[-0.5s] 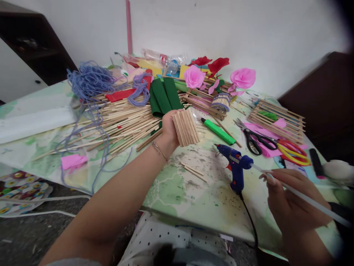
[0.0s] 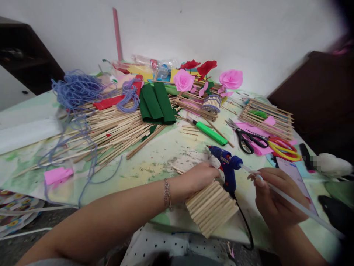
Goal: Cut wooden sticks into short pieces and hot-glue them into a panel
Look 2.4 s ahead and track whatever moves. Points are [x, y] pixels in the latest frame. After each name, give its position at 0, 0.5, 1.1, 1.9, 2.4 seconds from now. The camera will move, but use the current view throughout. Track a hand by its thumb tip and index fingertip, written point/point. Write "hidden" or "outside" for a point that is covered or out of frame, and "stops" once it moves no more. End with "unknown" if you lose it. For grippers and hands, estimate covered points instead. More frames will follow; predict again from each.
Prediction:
clear plastic cylinder paneled with wooden sticks: [212, 208] [223, 206] [224, 208] [223, 205] [216, 205]
long translucent glue stick: [291, 201] [287, 198] [295, 184] [293, 186] [284, 193]
left hand: [224, 179]/[227, 181] [236, 177]/[234, 171] [239, 178]/[237, 174] [237, 176]/[235, 173] [226, 180]/[225, 180]
right hand: [253, 181]/[254, 177] [248, 178]/[249, 170] [256, 168]/[255, 181] [247, 168]/[245, 165] [222, 168]/[221, 163]

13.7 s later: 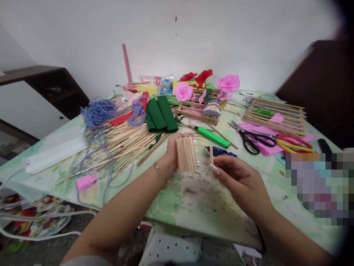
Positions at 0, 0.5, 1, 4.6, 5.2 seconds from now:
short wooden stick: [211, 160] [210, 165] [212, 164] hidden [206, 166]
right hand: [211, 168]/[211, 163] [211, 169]/[209, 161] [213, 170]/[211, 160] [215, 175]/[209, 167] [214, 175]/[210, 169]

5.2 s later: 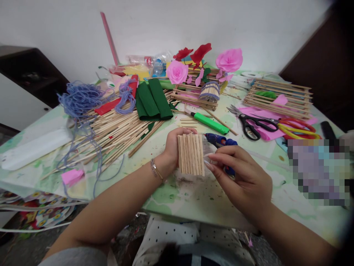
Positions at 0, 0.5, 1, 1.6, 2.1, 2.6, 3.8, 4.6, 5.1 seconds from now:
clear plastic cylinder paneled with wooden sticks: [192, 154] [193, 155] [195, 158] [195, 158] [196, 159] [192, 156] [191, 156] [192, 162] [191, 162]
short wooden stick: [202, 154] [205, 156] [207, 159] [207, 159] [208, 160] [203, 157] [200, 157] [202, 168] [202, 167]
left hand: [190, 132]/[194, 133] [191, 131]/[195, 133] [194, 134]/[197, 136] [192, 137]/[195, 139] [193, 141]/[196, 141] [193, 135]/[196, 136] unknown
right hand: [211, 164]/[206, 158] [214, 162]/[210, 154] [212, 161]/[210, 151] [213, 162]/[207, 154] [213, 161]/[207, 156] [211, 165]/[204, 148] [206, 170]/[207, 143] [205, 173]/[207, 141] [204, 179]/[206, 141]

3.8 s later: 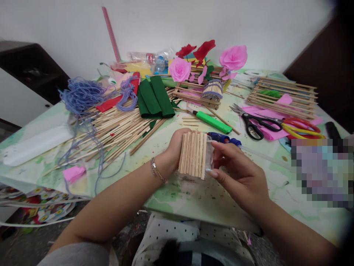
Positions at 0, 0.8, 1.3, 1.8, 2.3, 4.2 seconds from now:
clear plastic cylinder paneled with wooden sticks: [195, 154] [195, 161] [194, 161] [194, 160] [194, 160] [196, 163]
short wooden stick: [204, 156] [205, 166] [205, 166] [205, 165] [205, 164] [208, 168]
right hand: [210, 169]/[212, 141] [208, 172]/[211, 140] [207, 178]/[210, 140] [207, 176]/[210, 140] [207, 176]/[209, 140] [202, 176]/[206, 141]

